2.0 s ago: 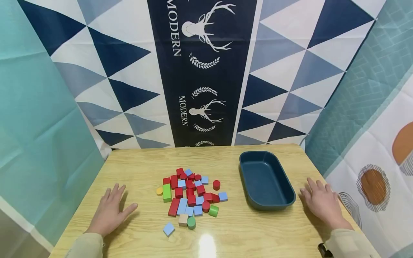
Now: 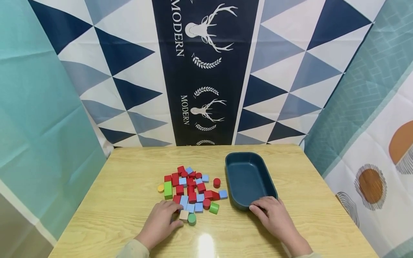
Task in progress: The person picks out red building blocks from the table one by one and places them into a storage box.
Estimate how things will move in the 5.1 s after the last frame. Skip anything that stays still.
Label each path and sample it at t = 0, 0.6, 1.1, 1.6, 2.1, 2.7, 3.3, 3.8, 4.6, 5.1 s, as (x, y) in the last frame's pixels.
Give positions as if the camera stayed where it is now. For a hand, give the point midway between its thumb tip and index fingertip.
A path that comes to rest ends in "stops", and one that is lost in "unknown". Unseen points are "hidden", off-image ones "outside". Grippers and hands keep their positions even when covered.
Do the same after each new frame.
red cylinder block: (206, 204) (207, 204) (208, 200) (232, 191) (237, 205) stops
red cube block: (201, 188) (201, 188) (201, 188) (201, 188) (202, 188) (202, 188) (203, 188) (205, 184) (239, 195) (238, 195)
left hand: (190, 216) (215, 207) (218, 201) (241, 193) (222, 187) (211, 187) (212, 189) (216, 183) (248, 194) (249, 195)
right hand: (257, 208) (252, 211) (252, 214) stops

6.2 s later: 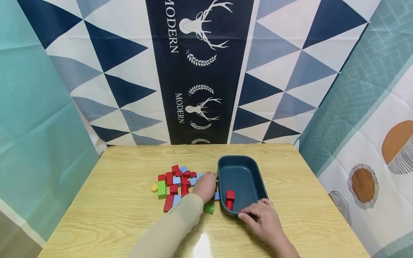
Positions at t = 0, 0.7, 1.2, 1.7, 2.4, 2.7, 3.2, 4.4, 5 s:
left hand: (223, 182) (238, 183) (238, 186) (238, 186) (231, 179) (217, 191) (212, 193) (234, 182) (234, 185)

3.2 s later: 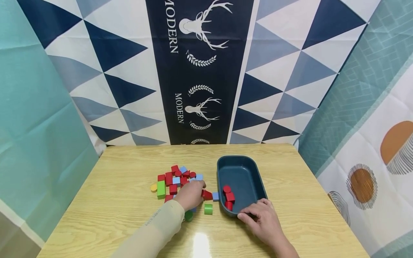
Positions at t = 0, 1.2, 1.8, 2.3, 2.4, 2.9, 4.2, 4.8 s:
red cube block: (203, 193) hidden hidden (227, 185) stops
red triangular block: (208, 196) (208, 196) (208, 196) (208, 196) (208, 196) (210, 196) (226, 177) (227, 179)
left hand: (211, 193) (233, 182) (234, 185) (228, 183) (220, 186) (217, 197) (233, 177) (232, 176)

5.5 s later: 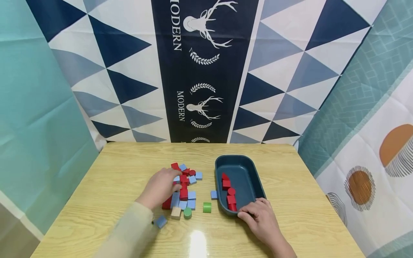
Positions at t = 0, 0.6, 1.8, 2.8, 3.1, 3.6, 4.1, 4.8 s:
red cube block: (184, 195) (184, 196) (185, 191) (228, 189) stops
left hand: (190, 183) (194, 198) (194, 191) (235, 190) (234, 190) (235, 191) (236, 202) (178, 198)

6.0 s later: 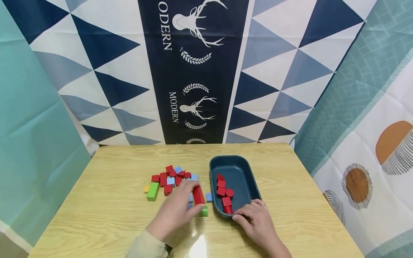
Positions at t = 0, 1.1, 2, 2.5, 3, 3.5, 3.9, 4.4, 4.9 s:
long flat red block: (198, 196) (224, 205) stops
red cylinder block: (181, 191) (181, 191) hidden hidden (184, 189) (220, 198) hidden hidden hidden
left hand: (208, 195) (233, 201) (197, 190) (190, 192) (193, 187) (229, 197) (233, 200) (233, 199) (231, 195)

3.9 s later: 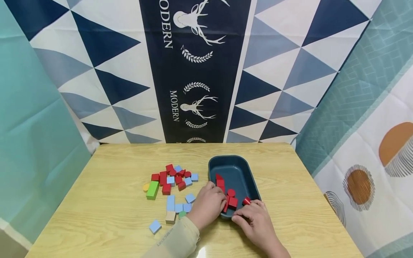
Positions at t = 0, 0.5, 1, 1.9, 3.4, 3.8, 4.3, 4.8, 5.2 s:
small red block: (181, 186) (181, 186) (181, 186) (184, 188) (218, 200) stops
red cube block: (166, 189) (166, 189) (166, 189) (166, 189) (166, 189) (166, 189) (169, 187) (172, 185) (222, 181)
left hand: (233, 200) (233, 200) (231, 195) (193, 189) (224, 197) (224, 200) (186, 187) (183, 182) (231, 180)

